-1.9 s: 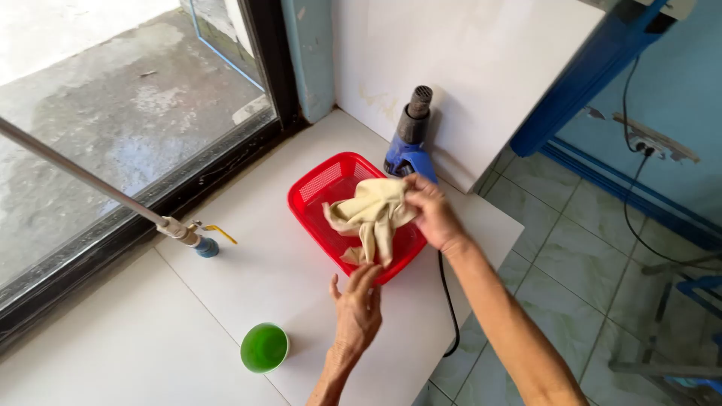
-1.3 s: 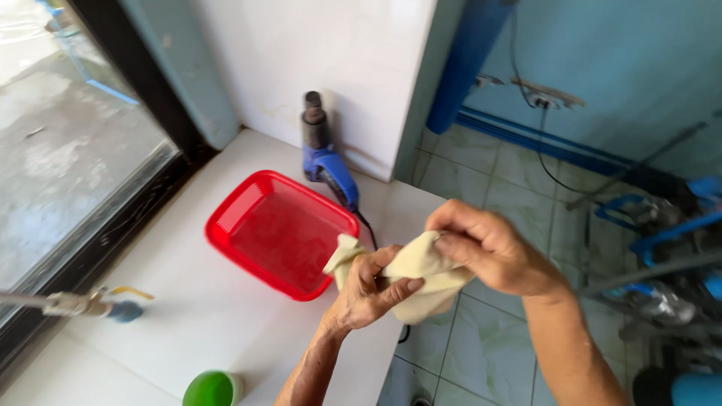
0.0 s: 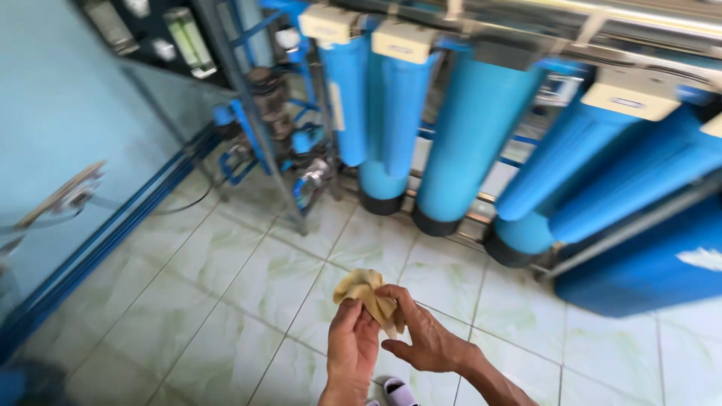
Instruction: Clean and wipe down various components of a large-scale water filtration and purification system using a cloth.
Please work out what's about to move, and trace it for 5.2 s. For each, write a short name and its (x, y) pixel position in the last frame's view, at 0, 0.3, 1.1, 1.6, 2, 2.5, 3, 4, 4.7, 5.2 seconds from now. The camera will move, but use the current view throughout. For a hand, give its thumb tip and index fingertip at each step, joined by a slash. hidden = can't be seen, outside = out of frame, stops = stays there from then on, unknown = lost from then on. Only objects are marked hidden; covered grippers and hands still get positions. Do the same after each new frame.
pale yellow cloth: (365, 293) (444, 323) (677, 323) outside outside outside outside outside outside outside
left hand: (352, 301)/(364, 286) (416, 284)/(413, 259) (671, 286)/(675, 275) outside outside outside outside outside outside outside
right hand: (383, 340)/(374, 295) (460, 314)/(449, 281) outside outside outside outside outside outside outside outside

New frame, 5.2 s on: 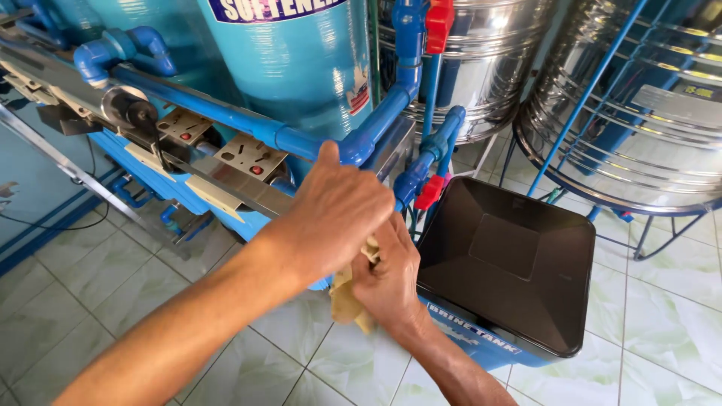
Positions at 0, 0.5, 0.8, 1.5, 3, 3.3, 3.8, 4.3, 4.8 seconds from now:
pale yellow cloth: (350, 291) (410, 199) (381, 246) (417, 190) (341, 254) (368, 220) (372, 191) (359, 191) (403, 152)
left hand: (361, 225)/(361, 225) (434, 128)/(436, 131) (366, 218)/(367, 225) (392, 136)/(392, 141) (318, 249)/(308, 227) (314, 250)/(304, 232) (314, 246)/(304, 225) (313, 241)/(313, 228) (320, 246)/(320, 232)
right hand: (357, 251)/(356, 228) (427, 160)/(431, 147) (365, 237)/(365, 216) (425, 170)/(389, 153) (335, 258)/(341, 239) (372, 205)/(378, 197) (396, 200)/(370, 167) (379, 209)/(354, 181) (419, 161)/(403, 130)

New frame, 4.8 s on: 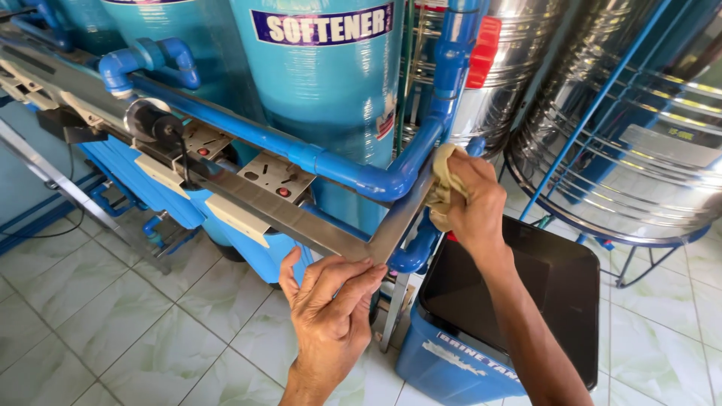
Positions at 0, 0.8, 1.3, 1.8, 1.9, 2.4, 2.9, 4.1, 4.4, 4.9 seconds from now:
pale yellow cloth: (444, 180) (331, 249) (238, 195) (280, 240) (266, 233) (191, 174) (277, 238) (393, 281) (420, 231) (365, 316)
left hand: (375, 281)/(381, 267) (308, 287)/(289, 252) (312, 300)/(297, 262) (281, 297)/(266, 253) (281, 297)/(270, 258) (281, 300)/(274, 261) (268, 297)/(263, 260) (340, 285)/(338, 257) (349, 277)/(348, 258) (325, 284)/(336, 258)
right hand: (459, 190)/(446, 159) (365, 288)/(329, 235) (241, 228)/(190, 198) (302, 280)/(255, 239) (274, 266)/(229, 225) (193, 197)/(168, 184) (301, 274)/(275, 243) (383, 299)/(396, 277) (420, 250)/(423, 207) (369, 328)/(378, 308)

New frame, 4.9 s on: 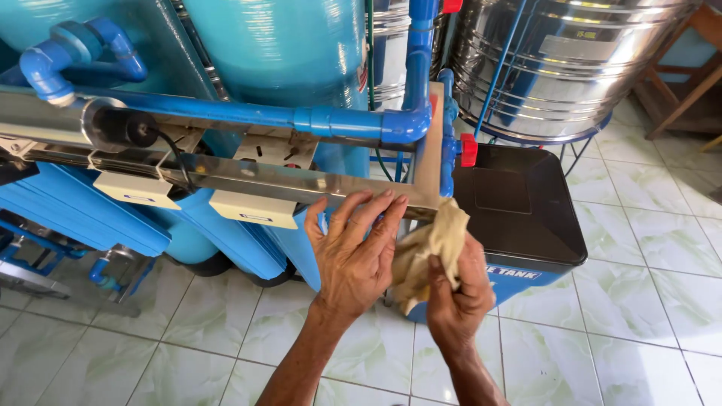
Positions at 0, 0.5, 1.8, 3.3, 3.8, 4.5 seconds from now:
pale yellow cloth: (432, 248) (340, 230) (247, 195) (253, 171) (240, 251) (210, 236)
left hand: (388, 231)/(402, 198) (240, 242)/(234, 209) (227, 281)/(224, 252) (211, 238)/(185, 192) (180, 248)/(169, 217) (153, 258)/(149, 218)
right hand: (438, 257)/(444, 236) (332, 251)/(344, 223) (250, 223)/(221, 201) (283, 204)/(239, 176) (257, 278)/(220, 238) (204, 246)/(197, 230)

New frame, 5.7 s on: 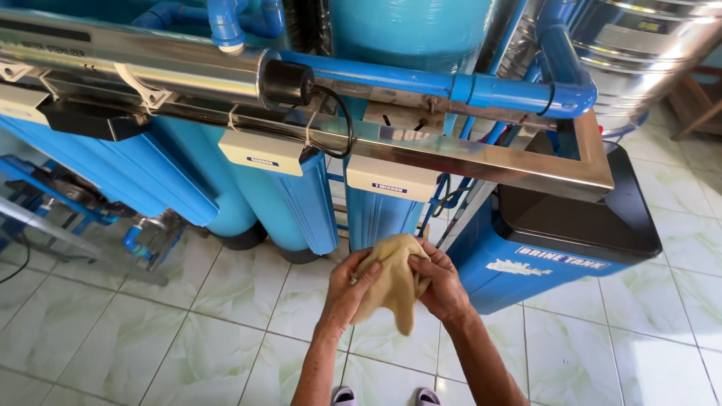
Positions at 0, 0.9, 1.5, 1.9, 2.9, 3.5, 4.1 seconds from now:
pale yellow cloth: (391, 276) (441, 207) (425, 232) (431, 206) (426, 224) (402, 240) (396, 265)
left hand: (379, 264)/(380, 250) (428, 237)/(406, 208) (404, 229)/(373, 207) (415, 228)/(381, 203) (395, 237)/(373, 203) (388, 242)/(363, 208) (390, 274)/(376, 255)
right hand: (412, 256)/(403, 243) (454, 200)/(456, 180) (435, 219)/(434, 203) (429, 211)/(432, 206) (432, 220)/(434, 206) (409, 242)/(408, 228) (401, 265)/(393, 247)

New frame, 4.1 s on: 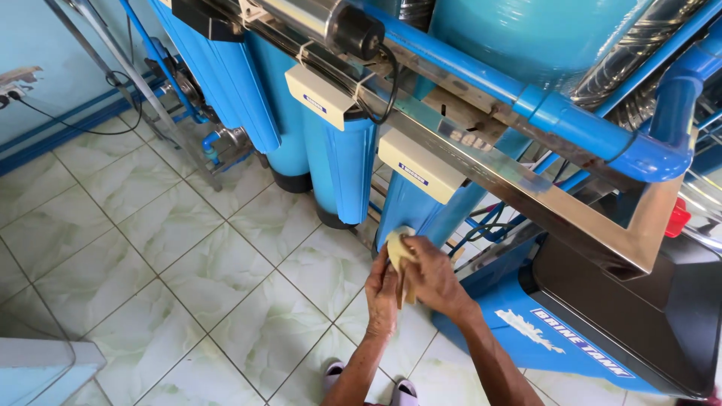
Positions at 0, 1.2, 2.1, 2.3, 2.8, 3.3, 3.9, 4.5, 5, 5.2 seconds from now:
pale yellow cloth: (400, 259) (395, 199) (408, 211) (404, 218) (354, 233) (367, 176) (363, 163) (375, 238) (410, 280) (422, 286)
left hand: (393, 267)/(389, 244) (413, 190)/(413, 188) (416, 201)/(410, 201) (409, 209)/(411, 209) (339, 220)/(341, 219) (376, 192)/(378, 185) (372, 175)/(373, 158) (378, 244)/(381, 232) (387, 253)/(401, 253) (394, 267)/(409, 268)
right hand: (405, 262)/(406, 242) (438, 211)/(433, 201) (444, 215)/(437, 210) (433, 223)/(429, 213) (392, 250)/(383, 250) (394, 246)/(384, 243) (394, 232)/(381, 224) (397, 258)/(390, 263) (432, 259)/(411, 264) (439, 267)/(432, 269)

